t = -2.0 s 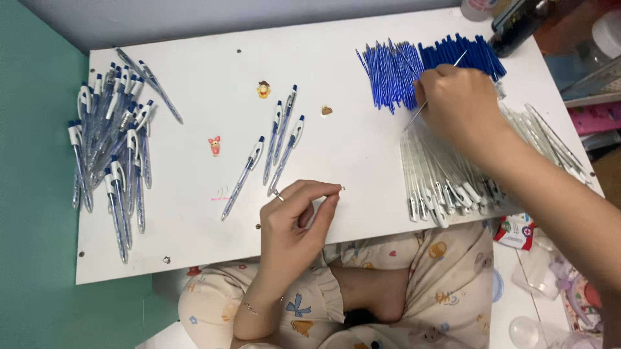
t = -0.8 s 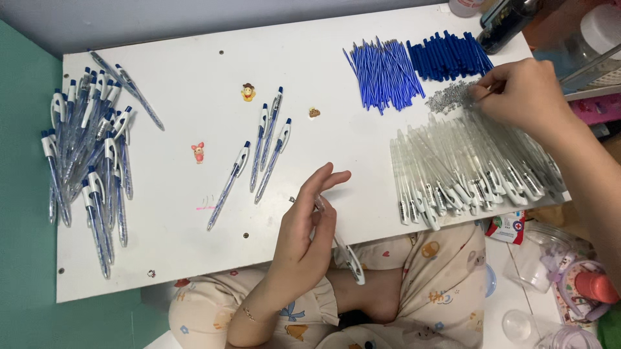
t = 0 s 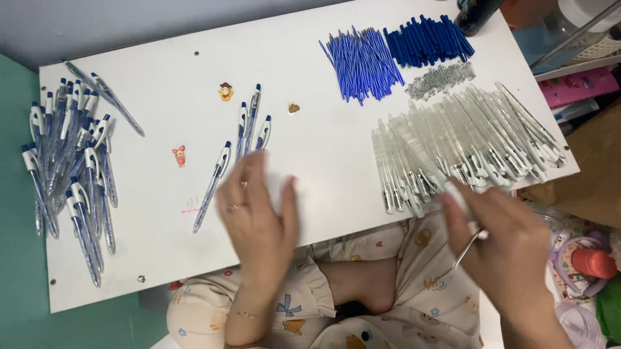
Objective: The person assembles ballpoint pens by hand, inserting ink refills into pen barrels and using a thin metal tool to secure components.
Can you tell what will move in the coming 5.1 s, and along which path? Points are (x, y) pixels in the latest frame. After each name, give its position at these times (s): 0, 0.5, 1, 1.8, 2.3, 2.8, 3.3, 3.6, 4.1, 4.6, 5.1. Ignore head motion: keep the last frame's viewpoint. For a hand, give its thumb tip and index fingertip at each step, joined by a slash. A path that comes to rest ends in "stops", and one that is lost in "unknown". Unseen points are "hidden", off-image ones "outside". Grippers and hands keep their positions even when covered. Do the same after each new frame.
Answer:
thin metal tool: (464, 254) (483, 214) (389, 222) (373, 175) (377, 177) (361, 195) (390, 201) (404, 188) (462, 181) (503, 171) (477, 43)
clear ballpoint pen with white clip: (262, 143) (261, 150) (280, 136) (314, 159) (321, 156) (297, 177) (249, 186) (240, 188) (249, 189) (250, 182) (272, 170)
dark blue pen plunger: hidden hidden hidden hidden hidden (339, 158) (357, 163) (369, 162) (412, 159) (436, 129) hidden
blue ink refill: hidden hidden hidden hidden hidden hidden (303, 173) (309, 172) (324, 172) (313, 152) (318, 147)
left hand: (287, 179)/(262, 154) (254, 177)/(245, 174) (263, 184)/(267, 161) (310, 187)/(329, 184) (310, 193)/(330, 192) (262, 203)/(285, 186) (216, 213)/(244, 190) (212, 206)/(235, 193) (216, 218)/(243, 196) (225, 221)/(238, 186) (249, 195)/(261, 175)
right hand: (449, 198)/(446, 186) (486, 188)/(502, 164) (436, 224)/(376, 204) (356, 169)/(355, 166) (352, 164)/(355, 162) (360, 174)/(357, 142) (392, 152)/(379, 163) (402, 153)/(390, 160) (449, 152)/(437, 155) (466, 133)/(467, 123) (463, 37)/(458, 33)

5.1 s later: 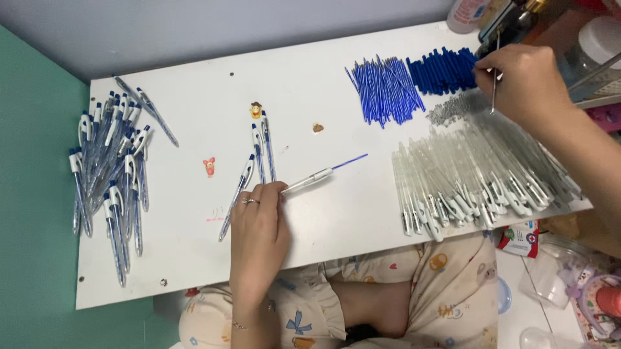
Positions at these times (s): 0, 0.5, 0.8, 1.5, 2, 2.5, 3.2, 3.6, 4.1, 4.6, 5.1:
thin metal tool: (496, 76) (491, 80) (457, 99) hidden hidden (403, 234) (378, 235) (447, 212) (499, 109) (507, 160) (520, 237)
clear ballpoint pen with white clip: (296, 185) (300, 183) (300, 181) (286, 178) (295, 184) (321, 222) (307, 211) (279, 203) (312, 211) (357, 223) hidden
blue ink refill: (340, 166) (343, 165) (342, 164) (377, 117) hidden hidden hidden hidden hidden hidden hidden
left hand: (273, 207)/(285, 189) (271, 209)/(288, 187) (268, 212)/(285, 183) (262, 198)/(273, 176) (273, 197)/(283, 183) (306, 227)/(289, 208) (296, 212)/(294, 199) (269, 201)/(252, 185) (306, 207)/(283, 175) (347, 220)/(321, 187) (277, 185)/(273, 171)
right hand: (482, 70)/(477, 66) (472, 74)/(473, 70) (428, 108)/(424, 102) (379, 106)/(380, 105) (373, 154)/(362, 139) (375, 230)/(370, 235) (352, 230)/(344, 223) (414, 203)/(410, 192) (488, 105)/(490, 101) (416, 243)/(410, 210) (504, 201)/(507, 207)

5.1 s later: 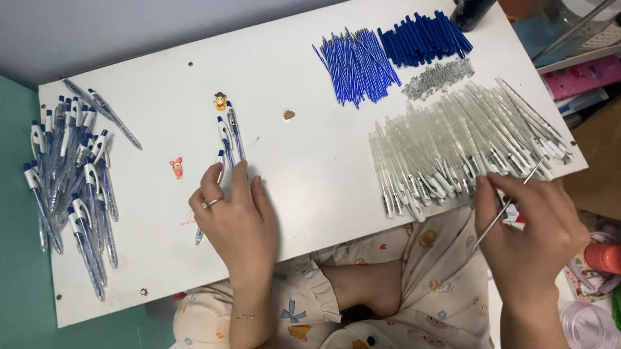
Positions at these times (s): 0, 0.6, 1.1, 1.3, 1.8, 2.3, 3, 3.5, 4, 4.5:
thin metal tool: (505, 208) (496, 203) (387, 207) (366, 196) (386, 171) (385, 173) (424, 218) (439, 257) (444, 220) (436, 216)
clear ballpoint pen with white clip: (237, 138) (240, 155) (267, 138) (301, 160) (330, 175) (335, 177) (352, 201) (376, 228) (364, 228) (369, 230)
left hand: (250, 178)/(244, 164) (243, 184)/(234, 185) (263, 197)/(263, 189) (284, 205)/(306, 202) (302, 209)/(325, 217) (306, 215)/(328, 222) (308, 247)/(339, 242) (321, 271)/(356, 260) (340, 261)/(358, 265) (345, 269)/(361, 256)
right hand: (488, 173)/(490, 179) (485, 169)/(485, 163) (364, 189)/(339, 182) (340, 181)/(336, 175) (377, 173)/(362, 169) (371, 174)/(359, 173) (418, 213)/(401, 203) (405, 224)/(404, 202) (432, 224)/(408, 211) (414, 229)/(394, 228)

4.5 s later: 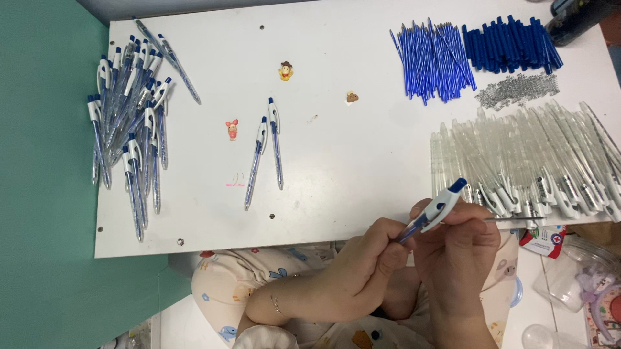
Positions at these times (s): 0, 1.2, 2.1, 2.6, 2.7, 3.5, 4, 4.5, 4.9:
thin metal tool: (500, 219) hidden (602, 280) (588, 89) (565, 59) (590, 134) (618, 217) (602, 209) (590, 202)
clear ballpoint pen with white clip: (425, 219) (433, 220) (448, 261) (382, 191) (382, 196) (403, 211) (559, 168) outside (522, 166)
blue ink refill: hidden hidden hidden hidden hidden hidden (434, 218) (443, 206) (437, 199)
left hand: (398, 251)/(410, 243) (405, 258)/(415, 245) (412, 266)/(416, 269) (373, 206)/(384, 215) (374, 208)/(384, 214) (417, 229)/(381, 163) (427, 223)/(439, 243) (419, 220)/(434, 236) (415, 214)/(431, 232)
right hand: (472, 228)/(447, 223) (492, 221)/(469, 218) (557, 262)/(533, 249) (569, 49)/(570, 48) (554, 40)/(550, 40) (431, 243)/(430, 221) (554, 161)/(538, 164) outside (514, 155)/(503, 169)

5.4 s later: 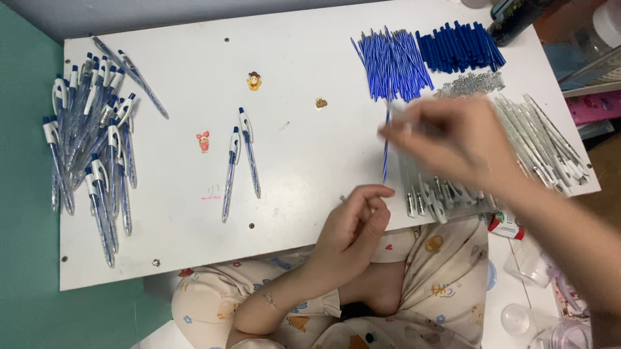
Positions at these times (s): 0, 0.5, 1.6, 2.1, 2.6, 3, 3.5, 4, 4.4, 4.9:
thin metal tool: (456, 145) hidden (539, 136) (501, 175) (499, 100) (495, 93) hidden hidden hidden (505, 75)
clear ballpoint pen with white clip: (412, 118) (408, 35) (502, 147) (488, 162) hidden hidden hidden hidden hidden hidden
left hand: (383, 213)/(392, 196) (378, 212)/(386, 205) (262, 173)/(266, 171) (261, 180)/(268, 174) (261, 181)/(267, 175) stops
right hand: (386, 136)/(386, 131) (397, 48)/(411, 48) (525, 133)/(516, 111) (487, 168)/(489, 153) (505, 99)/(495, 99) (495, 98)/(488, 94) (489, 99)/(487, 99) (496, 85)/(492, 88) (507, 83)/(502, 87) (486, 72)/(482, 67)

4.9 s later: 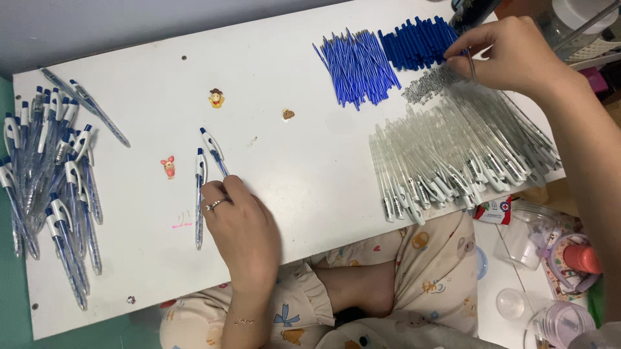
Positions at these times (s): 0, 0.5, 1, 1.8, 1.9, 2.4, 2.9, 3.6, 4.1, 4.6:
thin metal tool: (471, 64) (464, 89) (526, 83) (461, 238) (439, 215) (413, 202) (421, 208) (431, 207) (443, 212) (448, 215)
clear ballpoint pen with white clip: (220, 164) (222, 163) (223, 163) (320, 181) (329, 191) (353, 211) (360, 224) (371, 230) (377, 235) (381, 240)
left hand: (232, 203)/(241, 196) (233, 204)/(242, 195) (234, 202)/(241, 192) (323, 206)/(340, 189) (330, 213)/(353, 203) (344, 246)/(376, 240) (347, 253)/(382, 253) (352, 259)/(389, 255) (357, 264)/(394, 262) (364, 267)/(395, 266)
right hand: (451, 62)/(447, 58) (449, 84)/(442, 75) (490, 66)/(486, 60) (434, 231)/(400, 217) (411, 209)/(387, 204) (390, 211)/(376, 213) (402, 215)/(388, 217) (405, 223)/(398, 222) (401, 231)/(407, 231) (403, 230)/(414, 234)

